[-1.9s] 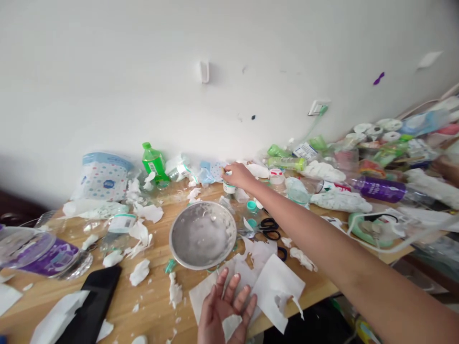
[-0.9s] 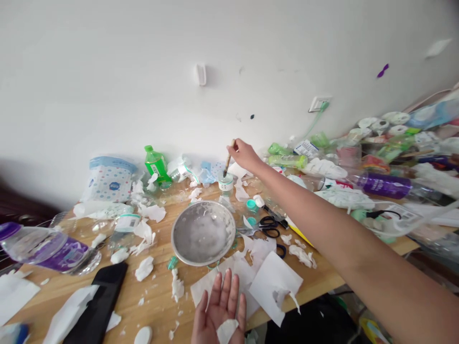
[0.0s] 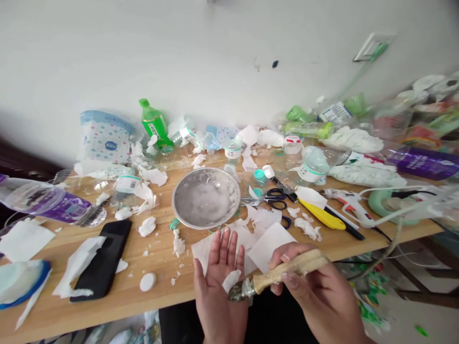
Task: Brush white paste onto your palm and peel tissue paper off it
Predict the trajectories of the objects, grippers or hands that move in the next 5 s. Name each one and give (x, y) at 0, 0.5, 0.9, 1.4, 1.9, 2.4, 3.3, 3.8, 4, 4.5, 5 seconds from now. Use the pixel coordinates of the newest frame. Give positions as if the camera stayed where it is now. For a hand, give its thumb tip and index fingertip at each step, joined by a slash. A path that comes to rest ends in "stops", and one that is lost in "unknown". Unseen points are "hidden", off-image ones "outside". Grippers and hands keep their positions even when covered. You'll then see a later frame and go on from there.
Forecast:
wooden-handled paintbrush: (278, 274) (271, 268) (273, 267) (272, 282) (273, 279) (280, 278) (275, 304) (279, 312) (282, 306) (304, 295) (280, 286)
small white tissue scrap: (231, 280) (232, 279) (232, 283) (234, 276) (235, 280) (234, 284) (237, 289) (234, 285) (234, 286) (234, 292) (236, 295)
right hand: (286, 272)/(285, 266) (274, 265)/(275, 260) (275, 270)/(275, 253) (273, 283)/(271, 272) (273, 275)/(271, 266) (278, 275)/(275, 267) (277, 305)/(265, 291) (276, 319)/(264, 297) (281, 313)/(272, 292) (309, 292)/(294, 273) (276, 284)/(271, 272)

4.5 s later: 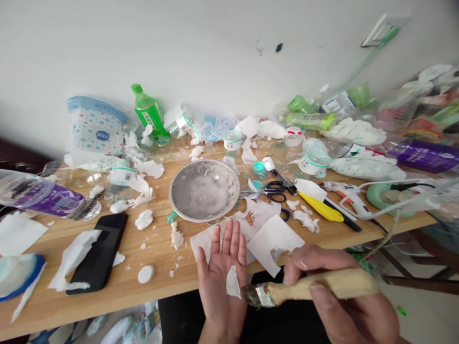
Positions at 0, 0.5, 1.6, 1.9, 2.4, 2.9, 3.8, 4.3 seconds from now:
wooden-handled paintbrush: (307, 289) (282, 279) (305, 265) (329, 120) (247, 101) (231, 119) (241, 128) (241, 128)
small white tissue scrap: (233, 283) (235, 286) (234, 289) (234, 293) (226, 299) (223, 298) (225, 295) (226, 292)
left hand: (203, 243)/(217, 225) (203, 244)/(222, 225) (203, 247)/(221, 227) (203, 248)/(222, 226) (197, 254)/(212, 233) (196, 251)/(210, 228) (200, 250)/(212, 229) (196, 250)/(213, 225)
right hand: (314, 287)/(298, 267) (277, 278)/(273, 266) (307, 261)/(303, 247) (313, 122)/(319, 123) (243, 88)/(248, 94) (221, 114)/(227, 117) (268, 94)/(265, 80) (291, 245)/(296, 218)

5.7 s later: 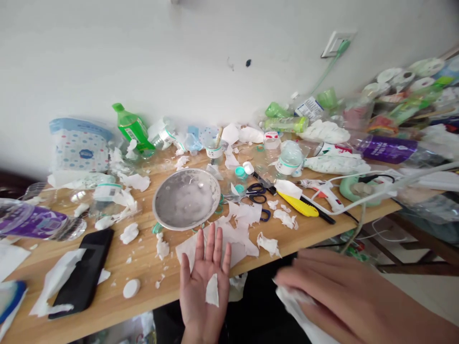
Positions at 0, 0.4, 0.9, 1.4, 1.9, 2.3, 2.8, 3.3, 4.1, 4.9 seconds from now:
torn white tissue sheet: (305, 315) (256, 334) (222, 281) (274, 314) (234, 310) (236, 304) (229, 322) (226, 309) (229, 301) (229, 300)
left hand: (185, 251)/(202, 228) (185, 251)/(202, 230) (181, 255)/(197, 232) (179, 252)/(195, 231) (181, 252)/(196, 232) (183, 250)/(198, 228) (190, 264)/(204, 237) (191, 262)/(206, 235) (197, 260)/(212, 238) (194, 259)/(208, 236)
right hand: (292, 287)/(279, 297) (254, 291)/(234, 294) (234, 254)/(234, 267) (257, 264)/(259, 284) (269, 308)/(226, 287) (253, 316)/(255, 309) (231, 297)/(231, 291) (235, 284)/(225, 267) (239, 275)/(234, 276) (238, 278)/(228, 268)

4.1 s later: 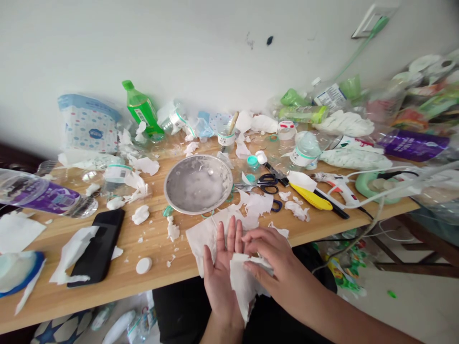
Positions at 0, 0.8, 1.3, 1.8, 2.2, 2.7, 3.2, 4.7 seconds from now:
torn white tissue sheet: (244, 282) (243, 282) (239, 267) (238, 262) (232, 251) (232, 250) (233, 249) (260, 273)
left hand: (208, 243)/(223, 223) (204, 242)/(219, 221) (206, 246)/(218, 226) (203, 246)/(214, 225) (194, 256)/(201, 230) (191, 259)/(196, 232) (191, 263)/(190, 236) (214, 247)/(229, 223)
right hand: (251, 259)/(247, 260) (249, 263)/(239, 252) (245, 252)/(242, 233) (252, 253)/(240, 248) (248, 283)/(243, 284) (252, 279)/(248, 292) (254, 286)/(248, 295) (285, 243)/(264, 221)

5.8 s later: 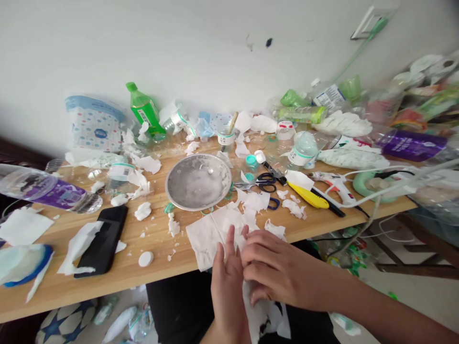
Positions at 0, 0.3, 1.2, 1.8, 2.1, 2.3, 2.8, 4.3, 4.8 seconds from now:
torn white tissue sheet: (262, 313) (262, 315) (241, 286) (239, 266) (240, 266) (240, 270) (235, 276) (233, 258) (241, 245)
left hand: (229, 244)/(237, 225) (236, 254)/(236, 229) (242, 271)/(237, 277) (237, 262)/(236, 264) (236, 262)/(233, 251) (233, 262)/(230, 247) (230, 263)/(225, 249) (225, 260)/(222, 254) (232, 261)/(241, 262)
right hand: (249, 296)/(250, 281) (248, 304)/(250, 284) (240, 267)/(243, 266) (240, 267)/(241, 265) (239, 262)/(244, 265) (240, 264)/(240, 259) (236, 258)/(236, 267) (253, 257)/(243, 252) (260, 286)/(243, 281)

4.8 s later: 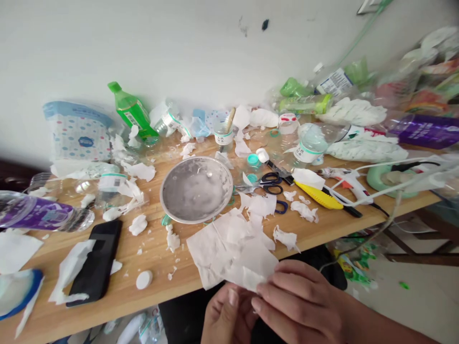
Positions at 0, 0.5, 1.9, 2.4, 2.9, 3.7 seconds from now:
torn white tissue sheet: (250, 266) (245, 265) (269, 306) (270, 312) (270, 322) (263, 303)
left hand: (241, 290)/(251, 287) (241, 275)/(240, 283) (254, 286)/(251, 285) (254, 284)/(250, 286) (251, 276)/(249, 283) (248, 281)/(245, 277)
right hand: (277, 320)/(256, 312) (275, 300)/(259, 297) (258, 284)/(253, 275) (256, 284)/(257, 291) (256, 280)/(256, 286) (249, 277)/(248, 278)

